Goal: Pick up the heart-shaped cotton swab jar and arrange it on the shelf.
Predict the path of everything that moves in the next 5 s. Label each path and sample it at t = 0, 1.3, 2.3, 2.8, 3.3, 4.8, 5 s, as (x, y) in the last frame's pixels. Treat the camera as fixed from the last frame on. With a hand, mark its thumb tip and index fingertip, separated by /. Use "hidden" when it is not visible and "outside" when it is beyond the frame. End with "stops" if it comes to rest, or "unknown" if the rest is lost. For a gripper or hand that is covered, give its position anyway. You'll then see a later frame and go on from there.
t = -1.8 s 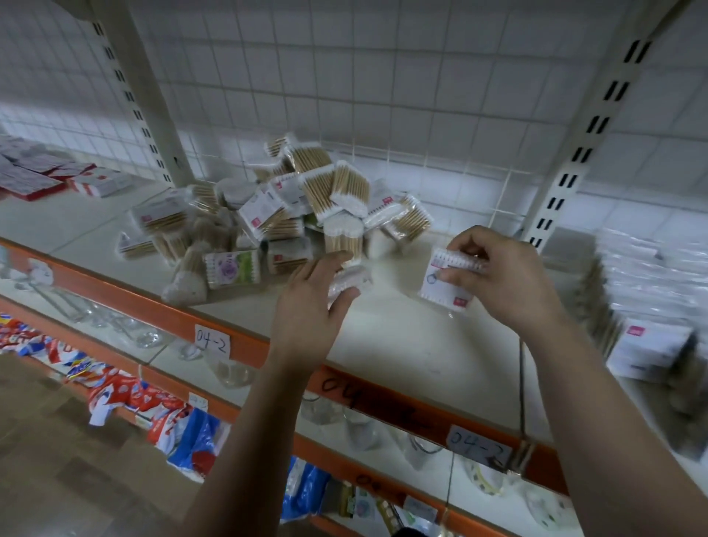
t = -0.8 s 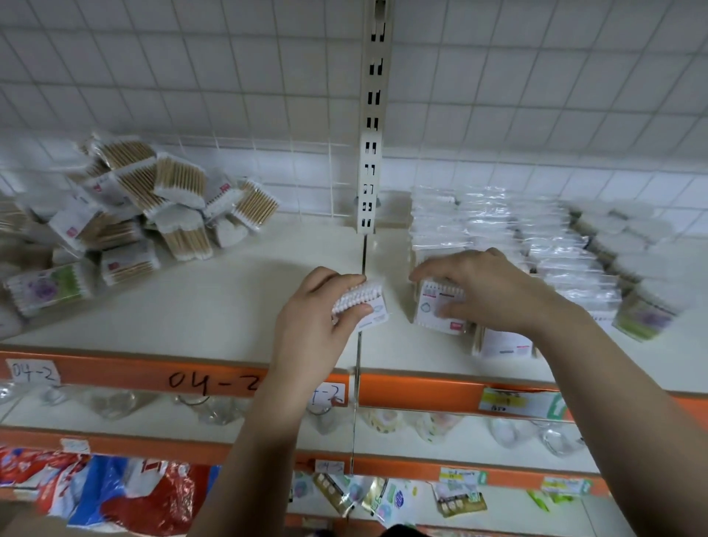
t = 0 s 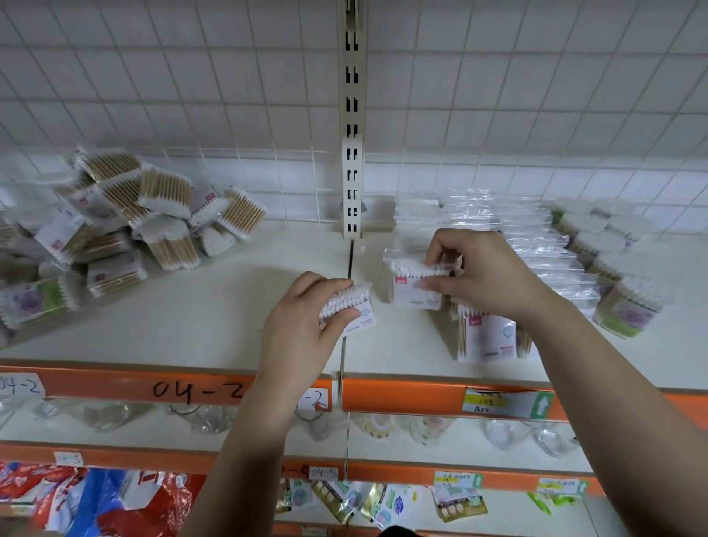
flat cotton swab bag with pink logo: (350, 310) (420, 312) stops
heart-shaped cotton swab jar: (38, 300) (38, 300) (38, 300) (38, 300) hidden (63, 299) (48, 283)
heart-shaped cotton swab jar: (170, 242) (170, 242) (170, 242) (170, 242) (164, 246) (145, 256) (143, 249)
left hand: (354, 304)/(350, 283) (424, 314)/(419, 287) (292, 292)/(279, 274) (94, 296)/(101, 281) (63, 291)/(74, 279) (54, 316)/(52, 278) (52, 299)/(36, 258)
right hand: (421, 290)/(434, 271) (479, 267)/(477, 264) (356, 262)/(352, 251) (163, 255)/(159, 248) (166, 247)/(159, 225) (121, 255)/(150, 230) (123, 255)/(146, 218)

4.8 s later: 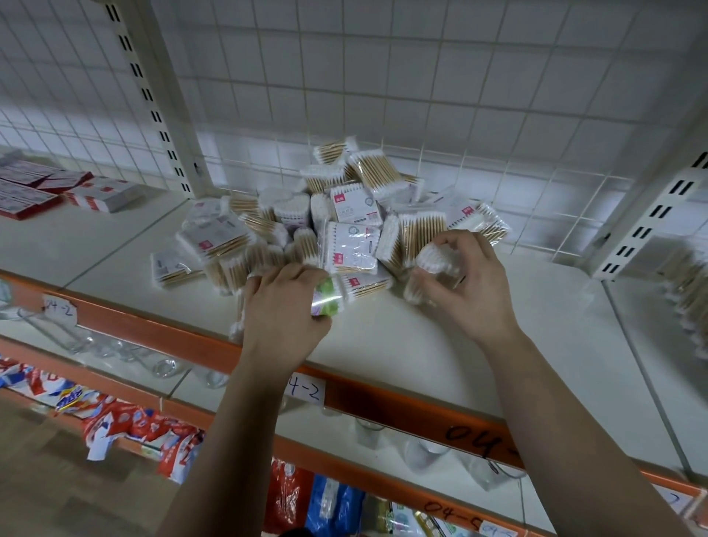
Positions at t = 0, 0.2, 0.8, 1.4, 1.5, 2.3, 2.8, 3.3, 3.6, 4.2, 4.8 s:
heart-shaped cotton swab jar: (321, 297) (334, 284) (470, 266) outside outside outside outside outside outside outside outside
heart-shaped cotton swab jar: (431, 272) (439, 265) (576, 284) outside outside outside outside outside outside outside outside
left hand: (325, 317)/(324, 276) (351, 305)/(340, 258) (487, 275)/(491, 244) outside outside outside outside outside outside outside outside
right hand: (419, 269)/(436, 243) (425, 270)/(444, 232) (573, 285)/(593, 239) outside outside outside outside outside outside outside outside

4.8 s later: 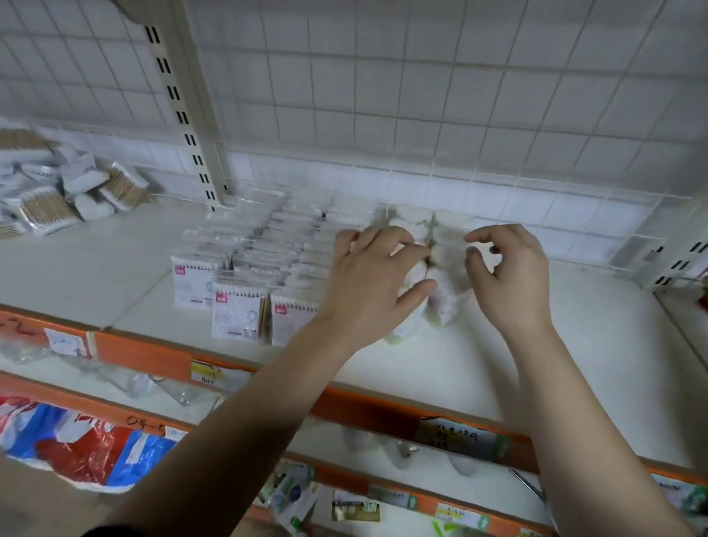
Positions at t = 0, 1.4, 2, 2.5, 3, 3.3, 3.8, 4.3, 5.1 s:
heart-shaped cotton swab jar: outside outside outside outside outside outside outside outside (128, 286)
flat cotton swab bag with pink logo: outside outside outside outside outside outside outside outside (62, 276)
left hand: (422, 279)/(412, 255) outside outside outside outside outside outside outside (63, 275)/(70, 246)
right hand: (468, 250)/(458, 237) outside outside outside outside outside outside outside (92, 288)/(113, 256)

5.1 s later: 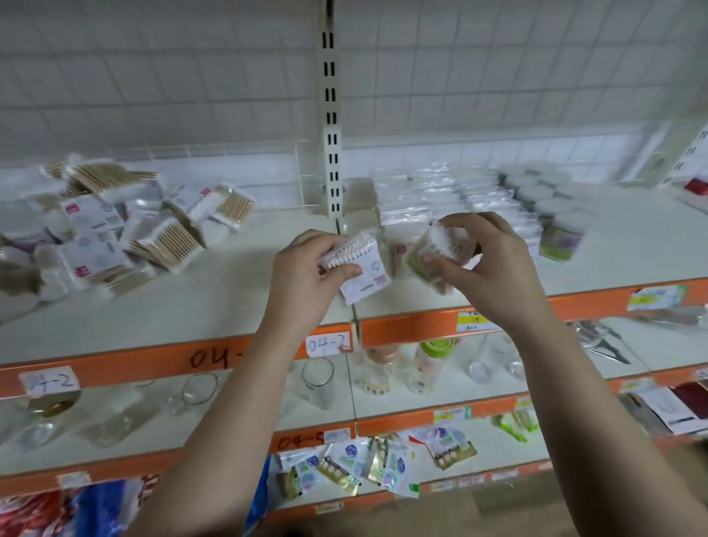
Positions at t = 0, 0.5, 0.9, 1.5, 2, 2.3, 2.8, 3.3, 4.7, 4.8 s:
heart-shaped cotton swab jar: (440, 252) (489, 227) (500, 201) (584, 196) (640, 217) (612, 235) (608, 231) (608, 231) hidden hidden
flat cotton swab bag with pink logo: (358, 267) (415, 267) (417, 259) (426, 262) stops
left hand: (356, 267)/(351, 239) (419, 270)/(417, 246) (425, 257)/(416, 231) (509, 207)/(501, 196) (562, 218)/(548, 209) (559, 221)/(546, 211) (547, 217)/(531, 206) (432, 212)/(417, 204) (109, 244)/(101, 239) (109, 244)/(102, 240)
right hand: (428, 258)/(438, 226) (482, 229)/(495, 198) (491, 202)/(508, 168) (580, 199)/(595, 170) (633, 219)/(642, 192) (605, 238)/(617, 213) (620, 213)/(618, 196) (501, 186)/(490, 173) (149, 248)/(140, 228) (148, 250)/(147, 234)

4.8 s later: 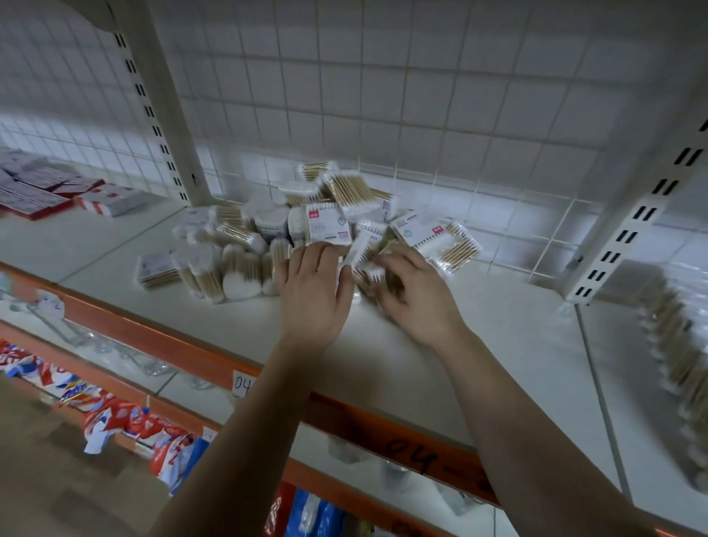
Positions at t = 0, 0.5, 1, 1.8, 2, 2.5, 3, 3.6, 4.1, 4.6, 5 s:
flat cotton swab bag with pink logo: (382, 277) (417, 272) (423, 293) (431, 287) (459, 273) (606, 284) outside (681, 245) (619, 276) (614, 293) hidden
flat cotton swab bag with pink logo: (360, 257) (360, 257) (386, 271) (381, 276) (397, 273) (620, 257) outside outside outside (697, 304) (687, 312)
left hand: (342, 266)/(334, 258) (355, 272)/(354, 251) (370, 284)/(362, 265) (387, 316)/(372, 265) (398, 289)/(380, 261) (536, 240)/(497, 256) outside (674, 267)/(647, 245) (630, 284)/(607, 264) (614, 288)/(602, 266) (624, 296)/(616, 280)
right hand: (374, 284)/(373, 263) (413, 277)/(416, 264) (424, 274)/(425, 271) (432, 277)/(424, 265) (464, 265)/(457, 251) (638, 276)/(645, 262) outside outside (660, 273)/(660, 266) (654, 278)/(646, 276) (665, 272)/(647, 274)

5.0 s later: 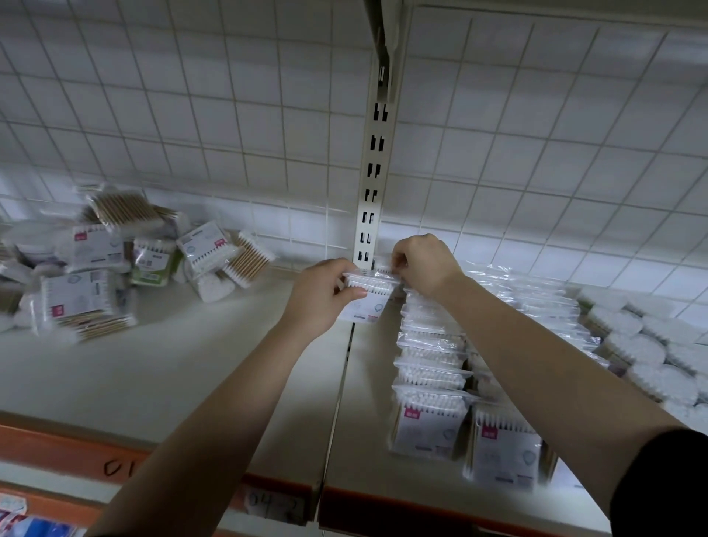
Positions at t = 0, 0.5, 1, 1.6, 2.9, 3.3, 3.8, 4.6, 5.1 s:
flat cotton swab bag with pink logo: (366, 298) (387, 289) (390, 285) (392, 286) (363, 293) (363, 293) (363, 293) (363, 293) hidden
flat cotton swab bag with pink logo: (207, 249) (207, 249) (207, 249) (207, 249) (206, 246) (206, 245) (213, 249) (321, 274) (381, 295)
flat cotton swab bag with pink logo: (77, 297) (77, 297) (77, 297) (77, 297) (77, 297) (77, 297) (82, 295) (202, 290) (297, 309)
left hand: (363, 289)/(358, 276) (379, 288)/(373, 273) (383, 270)/(377, 261) (398, 266)/(383, 257) (101, 276)/(110, 268) (71, 289)/(68, 270) (79, 300)/(39, 270) (197, 294)/(192, 259) (300, 314)/(302, 274)
right hand: (407, 265)/(396, 268) (448, 256)/(435, 253) (463, 264)/(450, 259) (454, 259)/(443, 253) (192, 252)/(222, 245) (194, 258)/(218, 232) (207, 254)/(208, 226) (311, 266)/(311, 246) (384, 293)/(379, 276)

